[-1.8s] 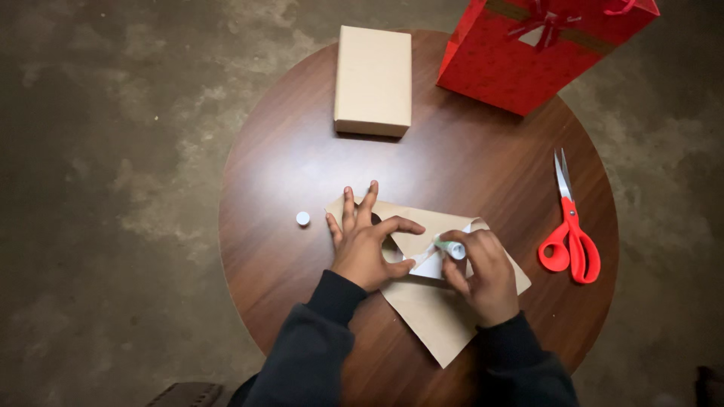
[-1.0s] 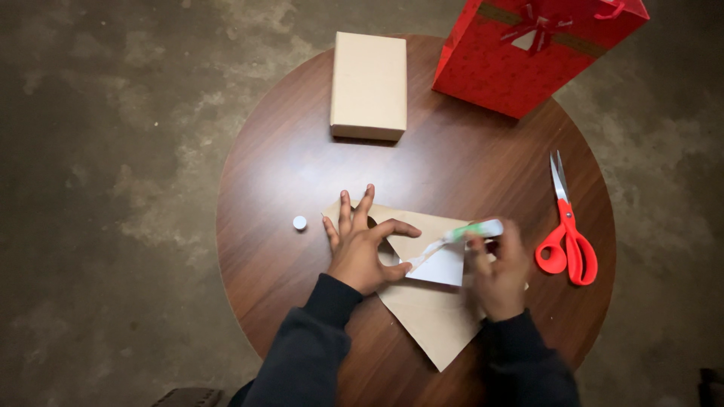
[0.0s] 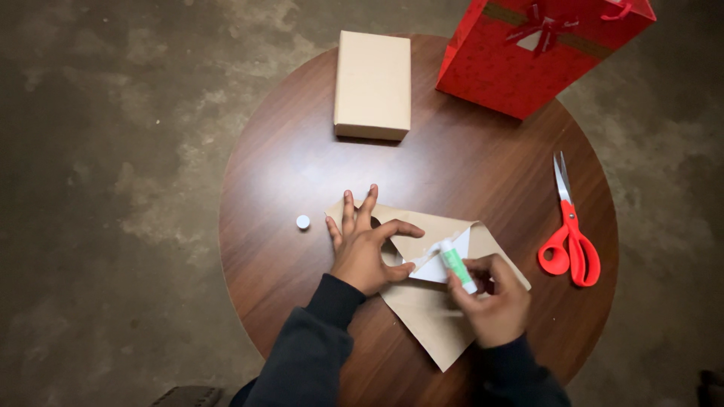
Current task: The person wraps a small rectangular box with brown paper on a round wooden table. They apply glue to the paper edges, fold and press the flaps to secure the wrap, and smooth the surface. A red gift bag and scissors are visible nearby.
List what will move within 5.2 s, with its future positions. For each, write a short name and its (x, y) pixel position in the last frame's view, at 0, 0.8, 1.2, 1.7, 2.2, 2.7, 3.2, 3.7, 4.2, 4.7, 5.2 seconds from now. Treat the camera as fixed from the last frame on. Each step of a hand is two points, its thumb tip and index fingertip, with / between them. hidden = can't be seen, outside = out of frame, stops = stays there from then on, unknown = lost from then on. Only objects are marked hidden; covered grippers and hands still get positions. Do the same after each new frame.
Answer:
green and white glue stick: (457, 266) (454, 249) (447, 266) (487, 236) (447, 259) (470, 241) (467, 246) (448, 255) (480, 245) (495, 234) (483, 227)
right hand: (452, 275)/(467, 269) (448, 252)/(467, 256) (438, 271)/(460, 275) (482, 237)/(497, 238) (445, 269)/(461, 267) (466, 249)/(480, 251) (466, 256)/(479, 253) (451, 268)/(465, 262) (476, 254)/(489, 251) (494, 244)/(506, 232) (480, 220)/(491, 230)

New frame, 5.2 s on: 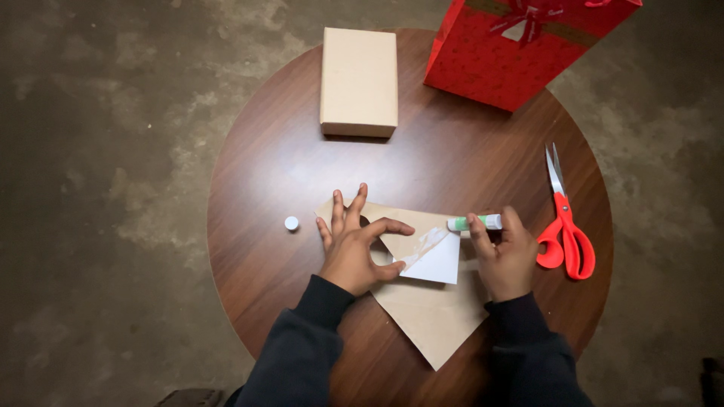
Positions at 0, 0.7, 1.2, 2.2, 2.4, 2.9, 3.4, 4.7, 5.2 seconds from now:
green and white glue stick: (475, 223) (478, 208) (466, 212) (487, 219) (459, 241) (457, 236) (506, 201) (510, 206) (510, 206)
left hand: (403, 272)/(408, 235) (403, 273)/(408, 235) (403, 272)/(409, 235) (401, 272)/(407, 235) (401, 270)/(407, 234) (403, 271)/(410, 233) (399, 270)/(407, 235) (398, 292)/(405, 255) (398, 281)/(405, 255)
right hand: (471, 215)/(484, 225) (471, 207)/(485, 214) (455, 216)/(472, 209) (478, 224)/(485, 207) (454, 251)/(461, 227) (451, 242)/(460, 221) (500, 206)/(520, 208) (430, 285)/(470, 244) (423, 285)/(482, 229)

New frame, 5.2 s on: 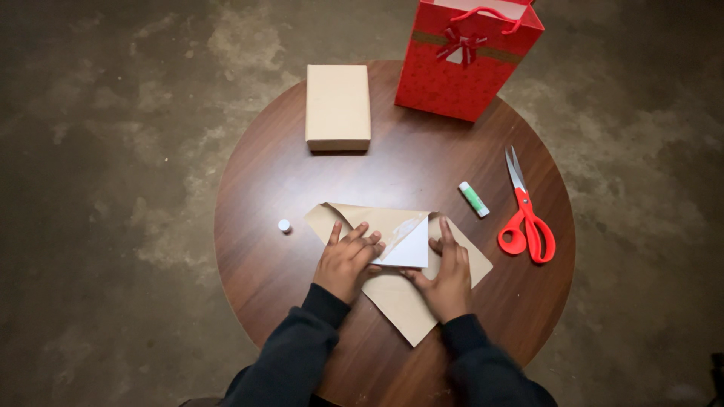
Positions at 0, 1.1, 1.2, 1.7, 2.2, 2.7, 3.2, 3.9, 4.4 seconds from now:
brown wrapping paper: (400, 258) (400, 256) (400, 256) (399, 256) (398, 257) (400, 257) (399, 246) (398, 239) (399, 237)
left hand: (378, 270)/(382, 246) (377, 254)/(387, 220) (374, 246)/(387, 219) (380, 254)/(392, 216) (379, 260)/(391, 219) (378, 266)/(393, 222) (380, 271)/(388, 221) (379, 239)/(380, 233) (378, 239)/(378, 234)
right hand: (401, 272)/(445, 217) (401, 274)/(428, 211) (403, 273)/(428, 213) (402, 274)/(425, 211) (408, 283)/(446, 218) (423, 329)/(410, 304) (439, 291)/(435, 282) (440, 265)/(433, 255) (424, 249)/(428, 237)

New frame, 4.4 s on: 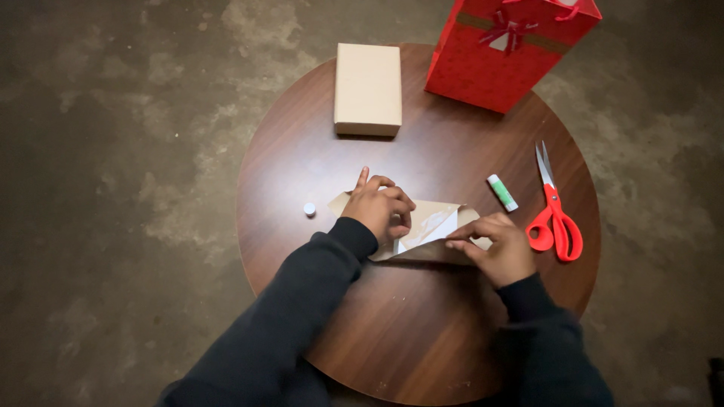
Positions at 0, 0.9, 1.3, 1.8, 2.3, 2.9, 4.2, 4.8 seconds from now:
left hand: (401, 233)/(403, 228) (404, 231)/(405, 226) (405, 232)/(406, 226) (406, 233)/(406, 227) (405, 230)/(404, 226) (401, 231)/(402, 225) (440, 267)/(430, 219) (409, 289)/(403, 251)
right hand: (452, 246)/(457, 234) (444, 224)/(452, 214) (445, 220)/(455, 214) (442, 219)/(458, 213) (441, 214)/(454, 192) (440, 211)/(442, 197) stops

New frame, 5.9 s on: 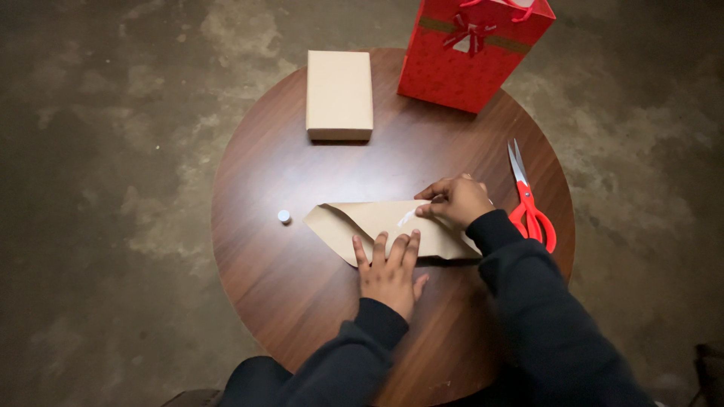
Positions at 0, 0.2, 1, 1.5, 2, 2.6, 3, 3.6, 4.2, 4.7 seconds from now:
brown wrapping paper: (402, 231) (401, 230) (400, 230) (402, 231) (400, 233) (400, 234) (402, 235) (403, 240) (386, 233) (390, 237)
left hand: (426, 277)/(414, 230) (424, 274)/(415, 230) (408, 249)/(412, 240) (357, 230)/(362, 218) (295, 229)/(297, 214) (330, 233)/(329, 213) (339, 237)/(340, 218) (324, 246)/(315, 224) (348, 268)/(335, 247) (344, 255)/(340, 244)
right hand: (420, 211)/(423, 198) (424, 202)/(423, 197) (483, 246)/(480, 233) (460, 222)/(463, 213) (385, 278)/(405, 229) (368, 294)/(399, 230) (369, 296)/(397, 235) (454, 280)/(469, 264) (436, 292)/(443, 290) (437, 292)/(433, 290)

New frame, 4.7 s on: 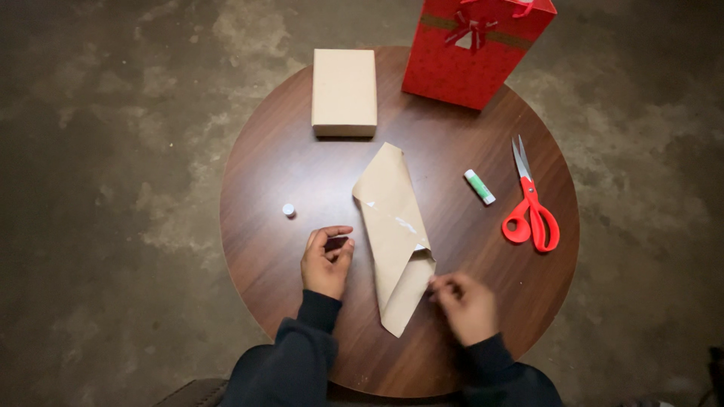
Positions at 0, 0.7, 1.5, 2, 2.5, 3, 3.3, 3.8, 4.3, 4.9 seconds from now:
left hand: (350, 245)/(346, 234) (375, 255)/(366, 240) (401, 254)/(404, 246) (399, 256)/(407, 250) (402, 256)/(407, 250) (403, 258)/(407, 251) (410, 265)/(405, 251) (412, 265)/(405, 250) (419, 260)/(406, 251) (418, 253)/(408, 250)
right hand: (439, 284)/(436, 282) (438, 262)/(438, 255) (439, 258)/(441, 256) (441, 260)/(439, 257) (444, 270)/(436, 261) (441, 262)/(438, 257) (430, 263)/(434, 258) (425, 262)/(433, 258) (424, 262)/(432, 260) (423, 267)/(441, 258)

